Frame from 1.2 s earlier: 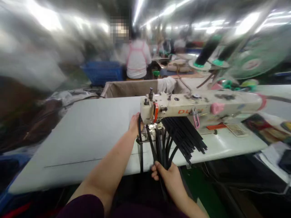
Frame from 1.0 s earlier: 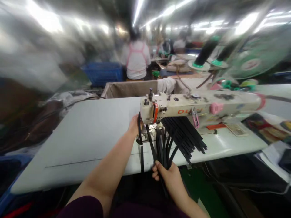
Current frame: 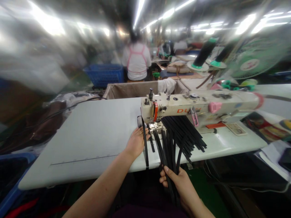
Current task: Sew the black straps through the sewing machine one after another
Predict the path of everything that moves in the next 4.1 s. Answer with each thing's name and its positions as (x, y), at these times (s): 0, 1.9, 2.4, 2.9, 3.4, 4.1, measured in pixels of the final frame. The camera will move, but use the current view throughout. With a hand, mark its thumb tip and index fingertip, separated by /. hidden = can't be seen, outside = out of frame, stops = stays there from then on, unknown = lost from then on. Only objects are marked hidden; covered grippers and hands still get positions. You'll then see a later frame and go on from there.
bunch of black straps: (169, 162) (165, 157) (164, 155) (164, 155) (167, 160) (168, 162)
short black strap: (159, 149) (154, 147) (153, 145) (153, 145) (153, 147) (150, 136)
left hand: (148, 134)/(150, 131) (144, 121)/(148, 119) (145, 120)/(146, 119) unknown
right hand: (164, 164)/(163, 167) (156, 160)/(158, 161) (155, 157)/(159, 162) (155, 157)/(159, 162) (162, 160)/(161, 166) (163, 164)/(164, 168)

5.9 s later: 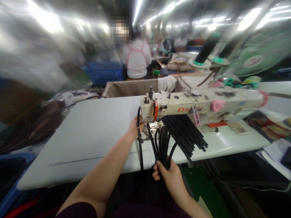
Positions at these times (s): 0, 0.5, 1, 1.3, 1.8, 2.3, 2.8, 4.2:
bunch of black straps: (164, 156) (164, 154) (164, 155) (165, 156) (168, 161) (168, 162) (167, 162) (164, 153)
long black strap: (140, 142) (139, 142) (138, 141) (140, 143) (146, 146) (144, 144) stops
short black strap: (153, 144) (153, 143) (153, 144) (153, 146) (152, 143) (150, 134) hidden hidden
short black strap: hidden hidden hidden hidden (159, 149) (157, 149) (156, 148) (152, 142)
right hand: (155, 157)/(158, 162) (155, 156)/(158, 161) (155, 156)/(159, 161) (158, 157)/(159, 161) (163, 161)/(163, 166) (161, 163)/(162, 162) (159, 162)/(160, 160) (154, 154)/(158, 154)

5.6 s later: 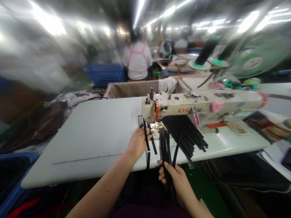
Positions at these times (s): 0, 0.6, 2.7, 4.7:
bunch of black straps: (167, 159) (169, 161) (164, 153) hidden
short black strap: hidden (159, 148) (153, 142) (151, 133)
right hand: (163, 160)/(159, 162) (163, 162)/(164, 166) (155, 154)/(157, 154) unknown

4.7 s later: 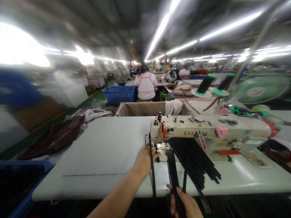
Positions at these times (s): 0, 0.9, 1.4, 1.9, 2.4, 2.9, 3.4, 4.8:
bunch of black straps: hidden (175, 186) (172, 183) (171, 179) (170, 179) (171, 181) (172, 186) (173, 189)
short black strap: hidden (168, 173) (160, 170) (159, 166) (159, 166) (160, 167) (159, 167) hidden

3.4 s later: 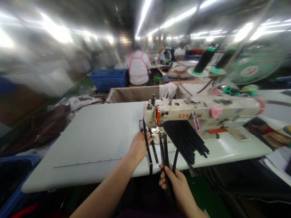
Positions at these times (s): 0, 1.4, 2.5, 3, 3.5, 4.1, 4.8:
long black strap: (148, 148) (144, 146) hidden hidden (144, 144) (136, 150) (143, 146)
short black strap: (162, 150) (160, 152) (155, 148) (154, 146) (154, 147) (154, 150) (151, 138)
right hand: (164, 163)/(161, 166) (162, 167)/(162, 168) (157, 163)/(159, 160) (156, 159)/(159, 158) (157, 160)/(159, 159) (164, 163)/(159, 165) (164, 163)/(161, 168)

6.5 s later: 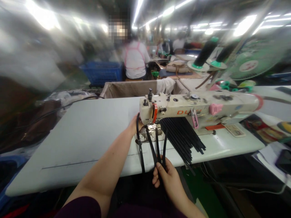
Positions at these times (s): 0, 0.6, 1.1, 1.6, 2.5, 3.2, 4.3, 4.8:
bunch of black straps: (161, 156) (161, 155) (162, 159) (165, 162) (165, 165) (165, 164) (159, 157) (159, 156)
short black strap: hidden hidden hidden (160, 148) (160, 150) (160, 149) (151, 146) (151, 145)
left hand: (147, 120)/(147, 116) (145, 120)/(147, 118) (143, 123)/(146, 121) (147, 133)/(149, 131) stops
right hand: (156, 160)/(156, 157) (154, 156)/(156, 157) (155, 160)/(157, 159) (158, 163)/(157, 162) (161, 165)/(157, 167) (162, 164)/(157, 166) (154, 159)/(156, 155) (154, 158)/(156, 156)

